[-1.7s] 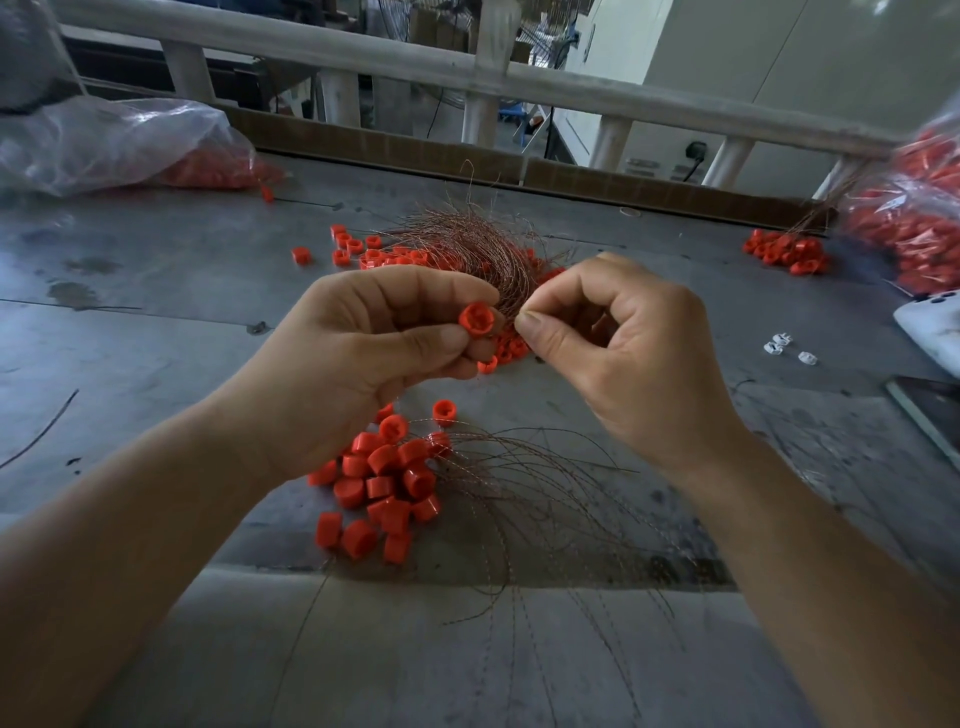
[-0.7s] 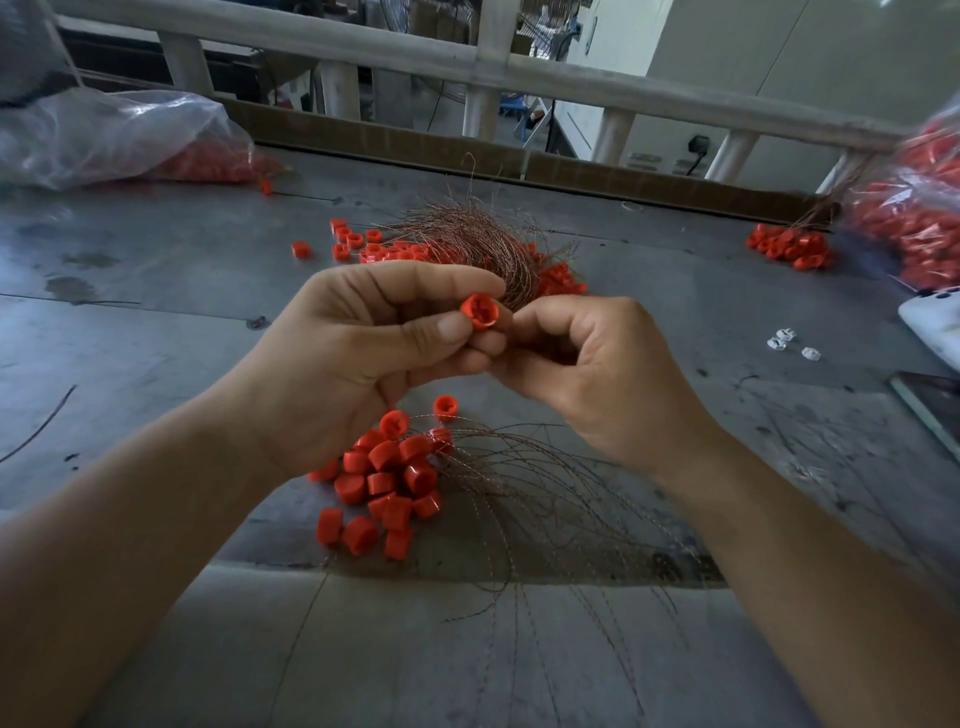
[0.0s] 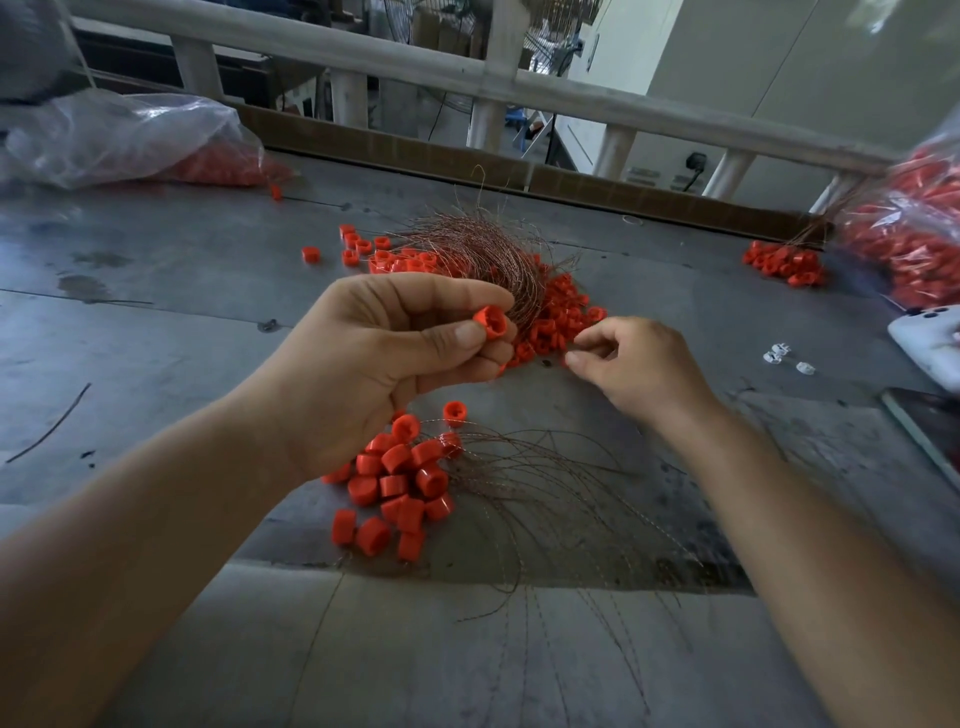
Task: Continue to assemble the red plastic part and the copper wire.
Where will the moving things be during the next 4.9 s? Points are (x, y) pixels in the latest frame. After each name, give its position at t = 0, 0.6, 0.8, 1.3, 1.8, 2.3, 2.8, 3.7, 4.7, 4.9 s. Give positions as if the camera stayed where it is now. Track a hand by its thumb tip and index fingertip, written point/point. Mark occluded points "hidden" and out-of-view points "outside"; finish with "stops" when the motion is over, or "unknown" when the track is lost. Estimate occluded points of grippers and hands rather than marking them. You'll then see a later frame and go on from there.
red plastic cap: (489, 323) (492, 333) (493, 343) (494, 347) (490, 353) (495, 354) (498, 360) (512, 369) (456, 300) (436, 301)
thin copper wire: (537, 345) hidden hidden hidden hidden hidden hidden hidden (493, 340) (502, 351)
small red plastic insert: hidden (561, 330) (540, 337) (518, 339) (502, 352) (501, 352) (502, 359) hidden hidden hidden
left hand: (473, 350)/(521, 316) (478, 360)/(517, 321) (485, 368)/(512, 341) (491, 368)/(522, 338) (488, 372)/(520, 343) (488, 376)/(522, 350) (487, 380)/(523, 364) (525, 387)/(520, 321) (454, 306)/(502, 273) (433, 287)/(481, 280)
right hand: (563, 348)/(568, 336) (528, 357)/(555, 318) (520, 368)/(522, 322) (504, 369)/(504, 319) (480, 378)/(482, 334) (491, 374)/(491, 341) (484, 375)/(490, 346) (471, 387)/(475, 372) (487, 370)/(460, 328) (512, 359)/(500, 357)

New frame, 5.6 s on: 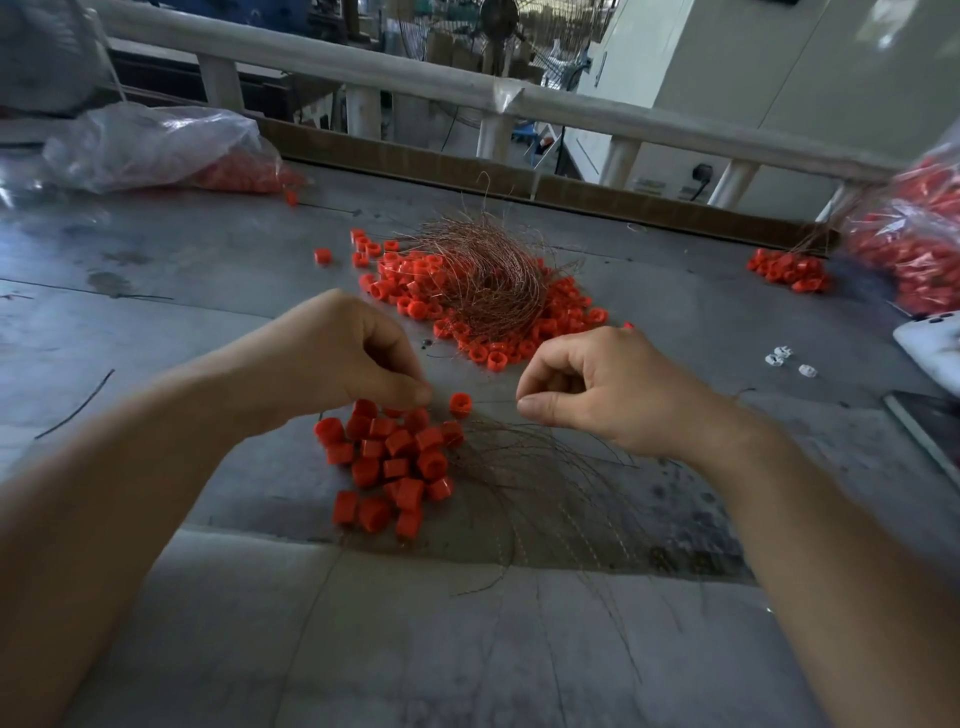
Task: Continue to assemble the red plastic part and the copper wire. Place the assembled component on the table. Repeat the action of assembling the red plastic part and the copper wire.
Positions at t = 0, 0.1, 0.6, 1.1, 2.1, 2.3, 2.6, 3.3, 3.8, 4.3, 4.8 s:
red plastic cap: hidden hidden hidden hidden hidden (386, 267) (474, 353) (473, 347) (459, 326) (473, 318) (461, 305)
thin copper wire: hidden hidden hidden hidden hidden hidden hidden (473, 303) (578, 151) (517, 303) (515, 303)
left hand: (430, 407)/(435, 395) (441, 394)/(431, 397) (397, 331)/(405, 340) (380, 321)/(393, 318) (391, 315)/(400, 311) (397, 288)/(397, 269) (474, 373)/(486, 351) (476, 366)/(486, 343) (475, 359)/(492, 314) (478, 359)/(493, 310) (462, 327)/(489, 298)
right hand: (505, 406)/(513, 407) (500, 410)/(511, 412) (501, 375)/(523, 386) (515, 368)/(533, 382) (525, 372)/(543, 382) (526, 371)/(544, 381) (521, 328)/(522, 329) (476, 304)/(471, 297) (601, 147)/(599, 105) (511, 311)/(514, 293) (515, 307)/(517, 298)

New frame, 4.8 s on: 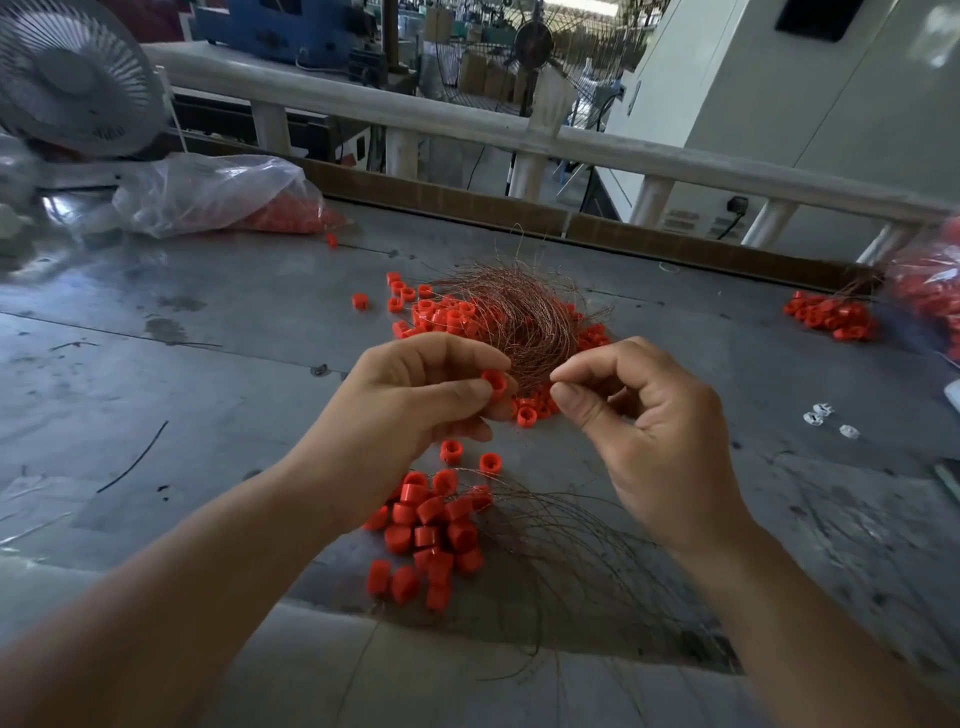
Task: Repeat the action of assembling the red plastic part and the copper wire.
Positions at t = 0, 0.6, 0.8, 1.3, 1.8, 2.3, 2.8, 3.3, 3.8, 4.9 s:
red plastic cap: (494, 384) (512, 394) (513, 397) (521, 397) (522, 398) (530, 396) (523, 404) (527, 415) stops
thin copper wire: (546, 383) (534, 401) (534, 404) (541, 406) (544, 406) (552, 407) (594, 395) (584, 448) (593, 466) hidden
left hand: (493, 407)/(521, 378) (505, 434)/(545, 374) (507, 434)/(546, 370) (500, 416)/(553, 366) (502, 413)/(554, 368) (509, 421)/(550, 379) (508, 421)/(544, 395) (506, 433)/(551, 407) (505, 439)/(552, 411) (513, 434)/(545, 406)
right hand: (546, 384)/(548, 380) (532, 401)/(527, 397) (531, 403)/(525, 399) (536, 407)/(538, 411) (538, 406)/(543, 410) (521, 424)/(552, 400) (622, 385)/(630, 404) (586, 392)/(589, 385) (610, 376)/(609, 372) (557, 409)/(545, 383)

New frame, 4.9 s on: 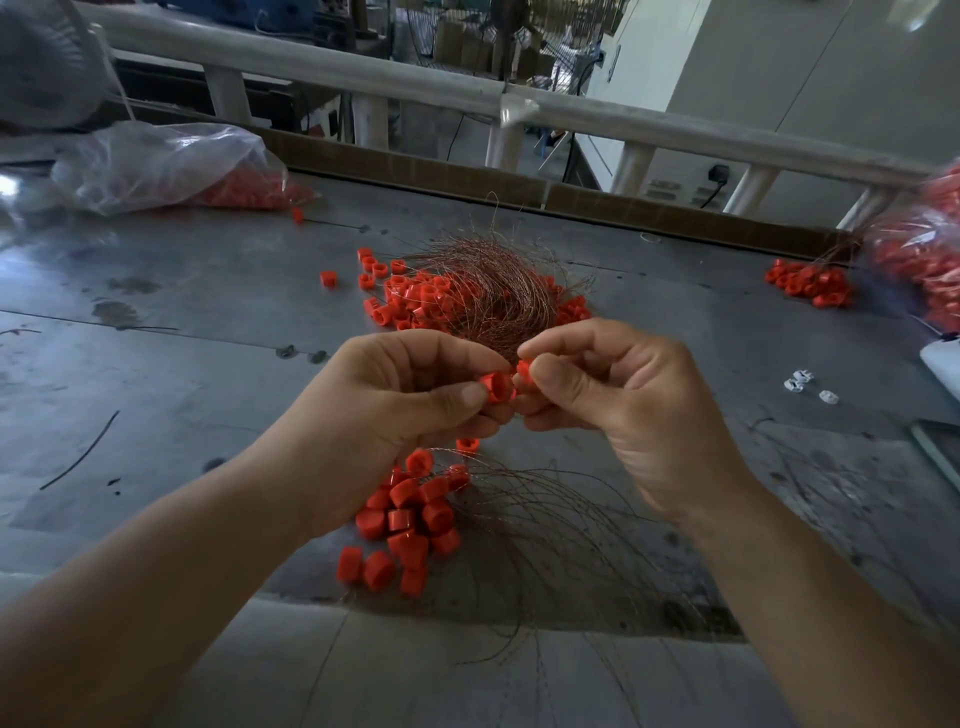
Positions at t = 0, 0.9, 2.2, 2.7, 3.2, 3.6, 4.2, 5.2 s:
red plastic cap: (497, 387) (496, 389) (497, 403) (508, 403) (515, 413) (506, 421) (512, 398) (508, 439)
small red plastic insert: (525, 371) (521, 377) (502, 401) (512, 403) (514, 401) (515, 400) (518, 397) hidden
left hand: (484, 407)/(518, 377) (487, 408)/(524, 379) (494, 427)/(519, 403) (499, 429)/(528, 400) (528, 425)/(539, 385) (526, 459)/(538, 357) (501, 422)/(540, 395) (573, 482)/(560, 359)
right hand: (530, 379)/(518, 353) (518, 403)/(513, 356) (488, 419)/(489, 382) (497, 424)/(497, 389) (484, 421)/(477, 411) (497, 427)/(488, 418) (496, 420)/(500, 386) (492, 442)/(477, 427)

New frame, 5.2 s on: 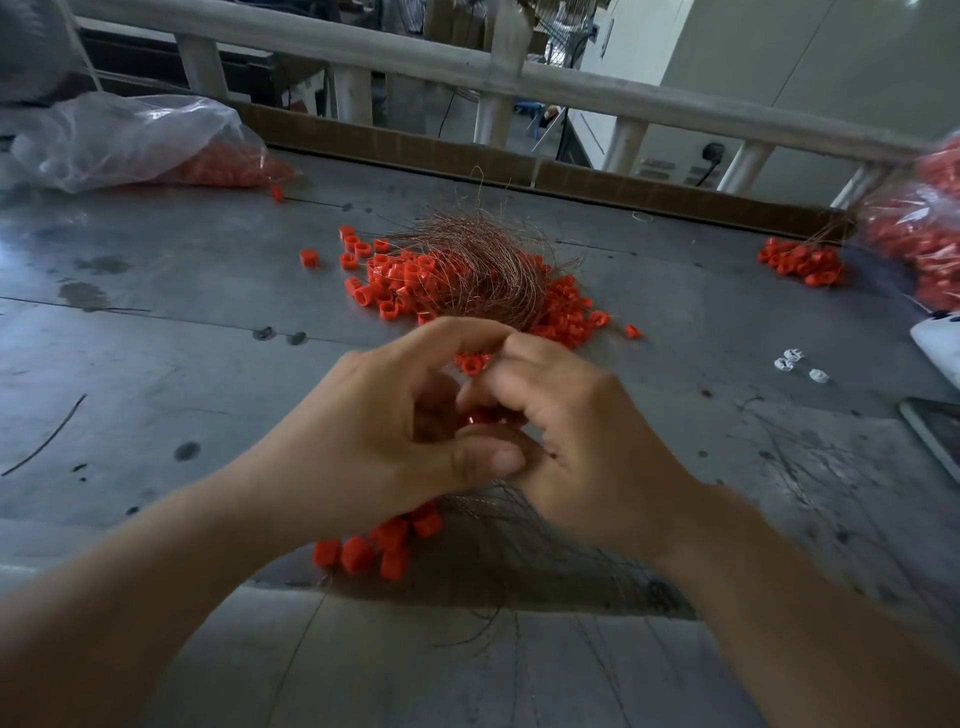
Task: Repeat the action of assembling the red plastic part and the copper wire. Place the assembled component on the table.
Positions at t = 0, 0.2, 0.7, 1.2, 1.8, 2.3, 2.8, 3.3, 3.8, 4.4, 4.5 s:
red plastic cap: (485, 417) (478, 419) (509, 404) (415, 359) (363, 422) hidden hidden hidden hidden hidden hidden
thin copper wire: hidden hidden hidden (467, 376) (479, 448) hidden hidden hidden hidden hidden hidden
red plastic cap: hidden hidden hidden hidden hidden (364, 297) (371, 298) (404, 316) (449, 341) (474, 348) (477, 345)
thin copper wire: hidden hidden hidden hidden hidden hidden hidden hidden (541, 326) (512, 352) (512, 352)
left hand: (547, 458)/(538, 333) (535, 450)/(536, 306) (518, 437)/(521, 309) (420, 365)/(481, 274) (391, 404)/(428, 374) (363, 319)/(379, 273) (365, 310)/(364, 308) (461, 367)/(459, 355) (455, 377)/(476, 331) (488, 388)/(501, 336) (484, 381)/(508, 325)
right hand: (470, 421)/(455, 406) (468, 430)/(450, 419) (432, 421)/(438, 397) (459, 399)/(448, 385) (473, 443)/(474, 446) (496, 395)/(511, 410) (508, 373)/(512, 373) (497, 370)/(495, 331) (549, 322)/(539, 317) (515, 350)/(510, 347) (513, 352)/(510, 347)

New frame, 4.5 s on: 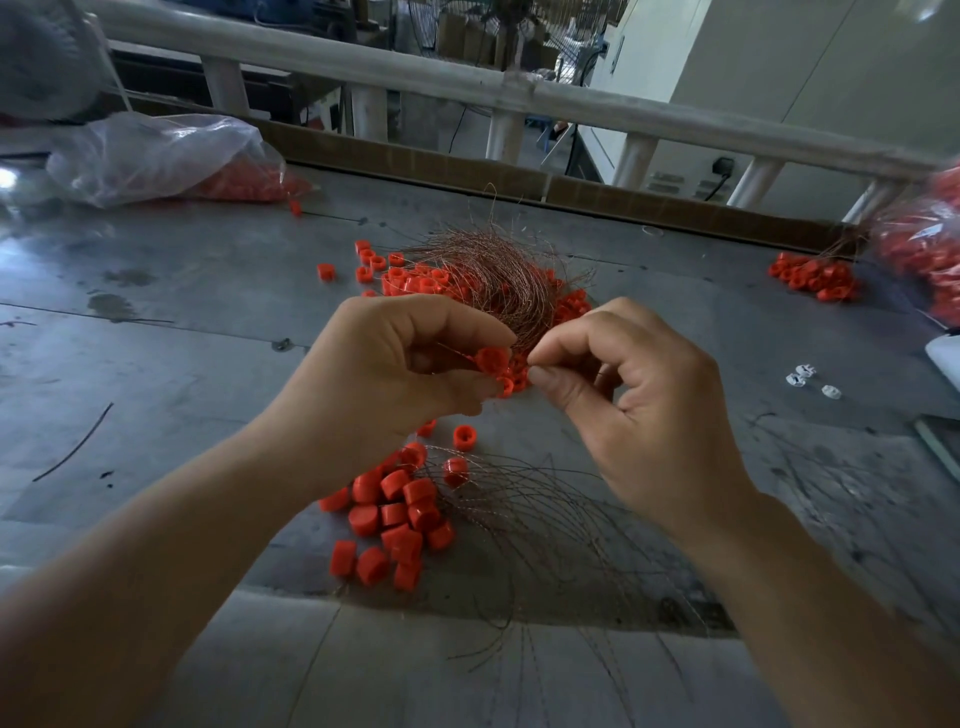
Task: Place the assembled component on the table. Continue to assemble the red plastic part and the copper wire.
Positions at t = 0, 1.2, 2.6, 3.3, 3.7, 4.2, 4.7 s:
red plastic cap: (492, 360) (509, 362) (507, 372) (504, 370) (502, 379) stops
thin copper wire: (525, 366) (539, 368) (566, 394) (583, 430) (579, 433) (571, 435) (553, 451)
small red plastic insert: hidden hidden hidden (580, 338) (545, 346) (524, 358) (511, 372)
left hand: (498, 396)/(522, 341) (490, 390)/(539, 322) (489, 404)/(533, 370) (488, 394)/(531, 360) (488, 401)/(531, 374) (491, 404)/(517, 384) (490, 400)/(517, 380)
right hand: (526, 367)/(524, 362) (535, 370)/(546, 343) (584, 357)/(573, 344) (580, 326)/(559, 318) (545, 366)/(527, 331) (525, 379)/(510, 340) (506, 396)/(498, 351)

